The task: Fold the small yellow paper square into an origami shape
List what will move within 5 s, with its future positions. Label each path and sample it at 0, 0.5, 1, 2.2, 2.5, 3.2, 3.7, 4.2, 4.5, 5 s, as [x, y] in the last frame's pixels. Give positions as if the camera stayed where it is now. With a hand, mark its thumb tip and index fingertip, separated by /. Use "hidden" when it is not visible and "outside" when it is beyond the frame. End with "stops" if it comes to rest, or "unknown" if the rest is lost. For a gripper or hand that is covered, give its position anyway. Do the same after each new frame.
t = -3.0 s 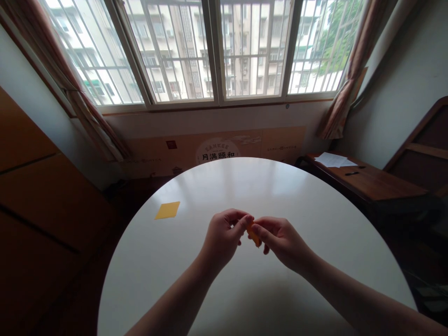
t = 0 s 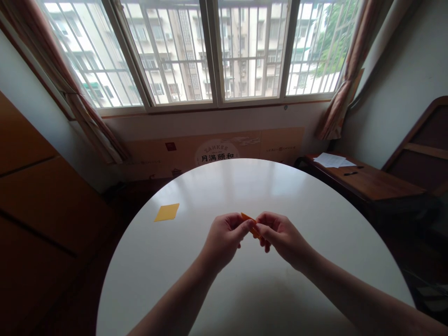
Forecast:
folded yellow origami paper: [251, 224] [246, 221] [246, 218] [251, 226] [249, 227] [252, 227] [252, 231] [254, 233] [255, 233] [254, 239]
left hand: [256, 221]/[256, 231] [248, 214]/[248, 224] [251, 216]/[251, 226] [247, 215]/[248, 221] [246, 217]/[245, 222] [248, 218]/[249, 223] [253, 219]/[252, 224] [253, 219]/[253, 225] [252, 218]/[251, 227] [250, 228]/[249, 232]
right hand: [254, 225]/[256, 233] [252, 233]/[254, 241] [249, 228]/[250, 231] [249, 227]/[251, 237] [248, 229]/[250, 239] [248, 224]/[248, 235] [250, 225]/[250, 238] [249, 226]/[248, 237] [251, 224]/[250, 235] [249, 229]/[252, 242]

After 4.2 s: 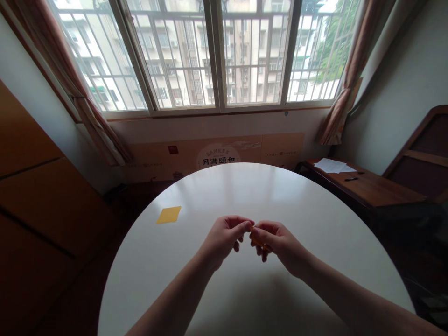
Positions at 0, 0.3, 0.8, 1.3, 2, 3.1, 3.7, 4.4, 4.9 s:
folded yellow origami paper: [255, 237] [257, 237] [255, 243] [253, 249] [256, 242] [254, 230] [255, 227] [257, 223] [257, 223]
left hand: [255, 223]/[255, 229] [253, 222]/[253, 230] [251, 232]/[250, 235] [251, 254]/[252, 255] [252, 242]/[250, 244] [254, 230]/[251, 237] [253, 230]/[251, 228] [252, 227]/[253, 227] [249, 226]/[253, 227]
right hand: [251, 229]/[250, 240] [253, 228]/[252, 239] [251, 233]/[253, 246] [255, 253]/[259, 261] [256, 245]/[261, 255] [253, 226]/[250, 234] [254, 226]/[253, 231] stops

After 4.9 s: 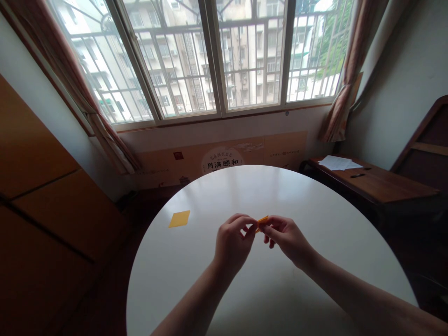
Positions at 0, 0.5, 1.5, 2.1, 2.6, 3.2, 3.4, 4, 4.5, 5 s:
left hand: [254, 226]/[258, 227] [254, 226]/[259, 229] [262, 232]/[261, 232] stops

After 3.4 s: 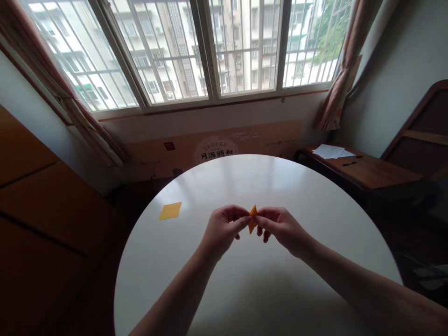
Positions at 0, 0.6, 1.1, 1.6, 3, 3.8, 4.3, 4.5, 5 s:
left hand: [254, 218]/[252, 218] [253, 218]/[252, 218] [253, 217]/[253, 217] [255, 219]/[255, 218] [253, 220]/[250, 216] [254, 214]/[254, 223] [260, 221]/[257, 229] [259, 222]/[256, 230] [255, 219]/[254, 226]
right hand: [253, 219]/[248, 222] [254, 219]/[250, 224] [252, 222]/[249, 222] [252, 221]/[250, 223] [253, 223]/[250, 225] [255, 218]/[254, 222] [255, 218]/[256, 222] [255, 218]/[255, 223] [253, 225]/[255, 231]

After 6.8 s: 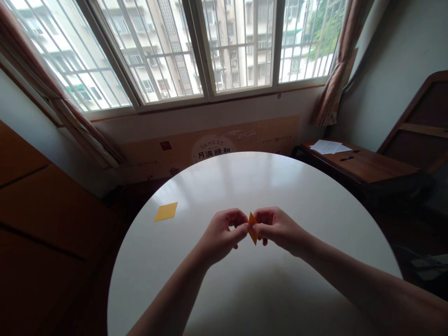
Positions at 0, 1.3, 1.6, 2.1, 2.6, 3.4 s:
folded yellow origami paper: [253, 228] [253, 217] [253, 216] [253, 215] [244, 214] [251, 211]
left hand: [251, 227]/[249, 231] [257, 222]/[251, 228] [255, 221]/[250, 229] [254, 217]/[250, 227] [246, 208]/[243, 216] [252, 219]/[250, 223]
right hand: [253, 231]/[251, 234] [252, 219]/[255, 223] [251, 219]/[253, 222] [249, 217]/[250, 221] [246, 222]/[244, 221] [251, 212]/[250, 216]

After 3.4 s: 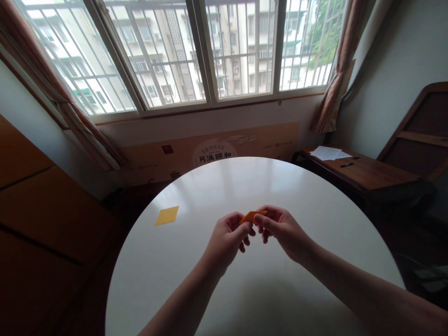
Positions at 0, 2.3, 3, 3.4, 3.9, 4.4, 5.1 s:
folded yellow origami paper: [253, 217] [247, 226] [253, 214] [253, 216] [252, 215] [251, 215] [253, 219]
left hand: [254, 225]/[252, 229] [248, 258]/[246, 265] [246, 221]/[248, 217] [245, 220]/[249, 218] [244, 219]/[247, 215] [244, 220]/[247, 220] [248, 222]/[251, 223]
right hand: [254, 218]/[252, 221] [247, 227]/[245, 230] [251, 220]/[249, 222] stops

